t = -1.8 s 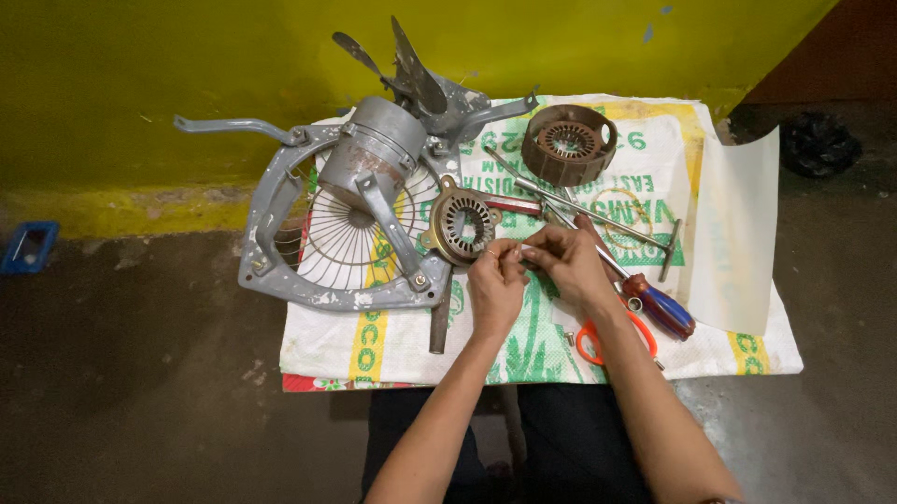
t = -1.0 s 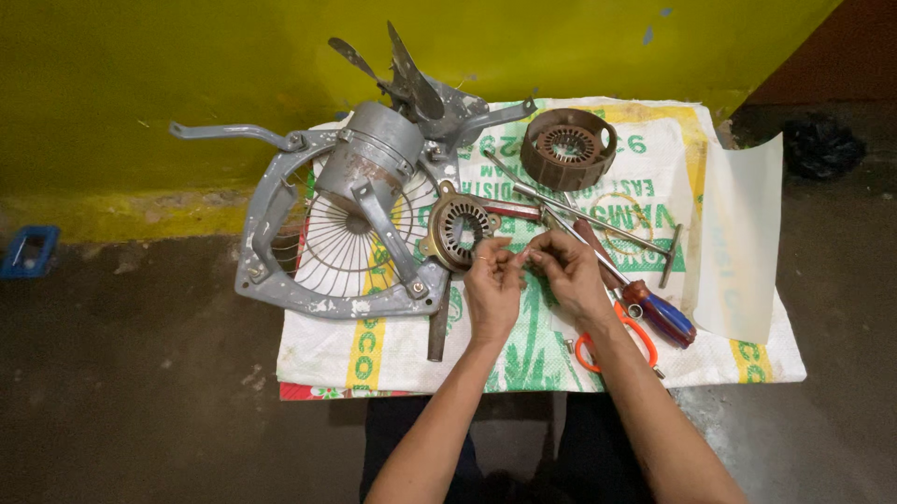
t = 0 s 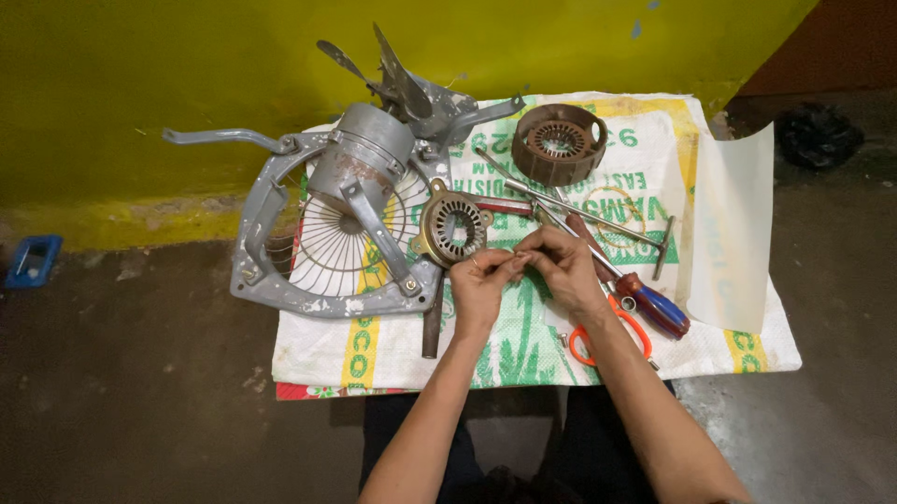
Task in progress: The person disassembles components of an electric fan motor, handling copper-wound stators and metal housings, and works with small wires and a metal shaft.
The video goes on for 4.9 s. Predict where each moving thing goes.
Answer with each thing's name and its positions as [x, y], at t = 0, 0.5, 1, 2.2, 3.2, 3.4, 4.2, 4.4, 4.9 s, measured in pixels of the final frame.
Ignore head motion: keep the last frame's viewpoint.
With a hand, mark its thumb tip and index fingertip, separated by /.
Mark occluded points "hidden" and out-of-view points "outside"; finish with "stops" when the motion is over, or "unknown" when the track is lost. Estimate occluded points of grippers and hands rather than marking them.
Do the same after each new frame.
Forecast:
left hand: [520, 261]/[520, 257] [518, 262]/[518, 261] [516, 262]/[516, 264] [520, 263]/[520, 259] [506, 250]/[510, 253] [508, 252]/[512, 254] [523, 255]/[511, 261] [519, 254]/[510, 261] [510, 254]/[505, 261]
right hand: [524, 255]/[520, 254] [523, 257]/[521, 258] [524, 259]/[521, 260] [529, 248]/[527, 251] [522, 263]/[520, 254] [523, 259]/[518, 261] [513, 264]/[516, 266] [511, 262]/[516, 268] [514, 270]/[523, 272]

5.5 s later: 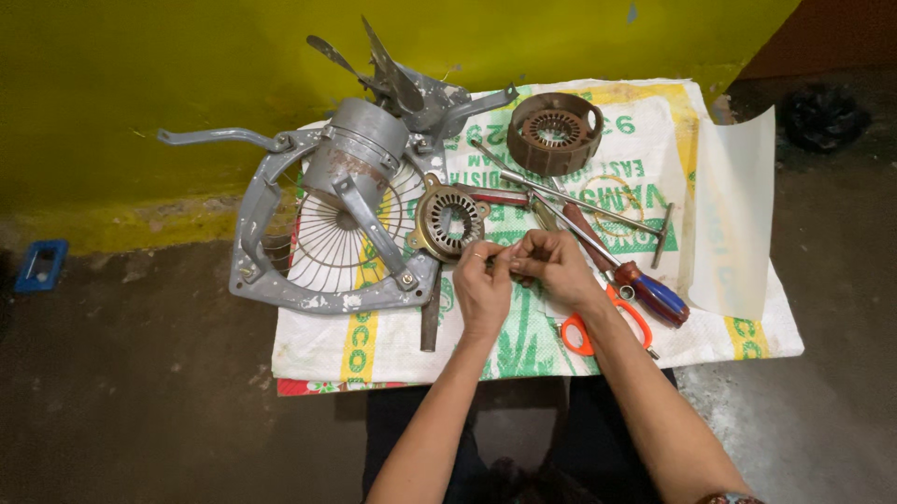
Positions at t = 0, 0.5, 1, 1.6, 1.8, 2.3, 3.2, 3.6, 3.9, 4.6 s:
left hand: [507, 250]/[500, 254] [505, 251]/[502, 257] [503, 258]/[497, 258] [521, 261]/[516, 265] [521, 258]/[515, 256] [513, 298]/[518, 282] [512, 304]/[510, 269] [513, 299]/[518, 255] stops
right hand: [512, 264]/[522, 267] [513, 269]/[517, 268] [515, 276]/[518, 275] [552, 247]/[562, 237] [556, 250]/[566, 242] [547, 226]/[554, 216] [533, 248]/[543, 228] [536, 233]/[547, 217] stops

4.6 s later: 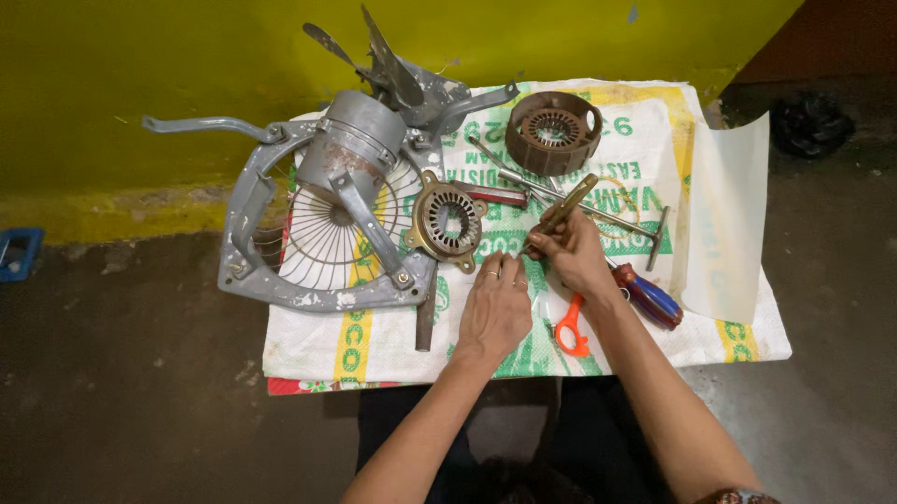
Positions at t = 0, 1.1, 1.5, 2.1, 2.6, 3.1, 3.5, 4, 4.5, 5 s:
slim brass-coloured hand tool: [562, 211] [556, 210] [554, 210] [555, 210] [556, 208] [555, 209] [556, 208] [566, 215] [574, 232] [570, 235]
left hand: [517, 293]/[516, 259] [518, 293]/[517, 264] [520, 291]/[518, 270] [519, 290]/[517, 271] [521, 291]/[519, 269] [520, 292]/[517, 268] [520, 291]/[517, 269] [503, 285]/[490, 223] stops
right hand: [534, 235]/[543, 220] [530, 237]/[536, 222] [527, 240]/[535, 222] [531, 236]/[537, 222] [527, 236]/[536, 220] [529, 238]/[537, 222] [532, 235]/[538, 221] [536, 242]/[543, 228] [536, 249]/[544, 238] [532, 249]/[541, 238]

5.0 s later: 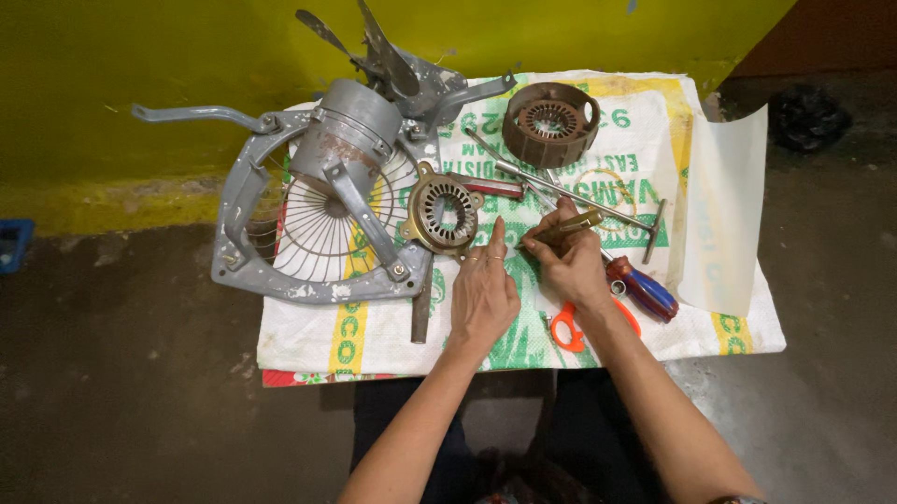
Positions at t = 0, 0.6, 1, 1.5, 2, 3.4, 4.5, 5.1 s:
slim brass-coloured hand tool: [565, 228] [558, 237] [558, 244] [566, 244] [563, 247] [537, 204] stops
left hand: [501, 275]/[489, 215] [499, 276]/[484, 209] [501, 277]/[491, 212] [504, 278]/[482, 213] [502, 277]/[480, 212] [503, 248]/[501, 234] [501, 258]/[496, 259] [492, 246]/[492, 245]
right hand: [527, 243]/[536, 232] [526, 252]/[532, 243] [526, 253]/[532, 253] [526, 252]/[533, 248] [529, 253]/[534, 251] [514, 255]/[511, 243] [503, 261]/[499, 235] [501, 266]/[499, 240]

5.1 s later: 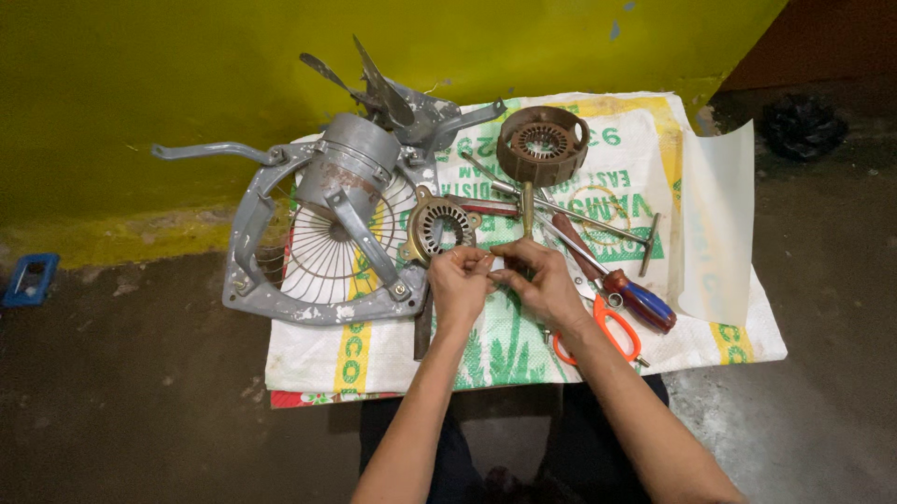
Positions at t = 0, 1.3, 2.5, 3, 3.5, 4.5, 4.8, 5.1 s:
slotted stator in brass-coloured housing with lugs: [442, 231] [442, 231] [442, 231] [442, 231] [451, 237] [465, 233] [477, 231] [480, 231]
left hand: [490, 257]/[490, 257] [499, 255]/[500, 256] [503, 256]/[499, 263] [494, 256]/[468, 243] [435, 234]/[433, 229] [481, 194]/[472, 197] [502, 189]/[487, 189] [507, 186]/[489, 184]
right hand: [499, 277]/[496, 252] [506, 268]/[503, 268] [501, 275]/[503, 269] [507, 267]/[506, 265] [507, 260]/[506, 259] [506, 256]/[500, 248] [513, 251]/[508, 243] [514, 248]/[511, 241]

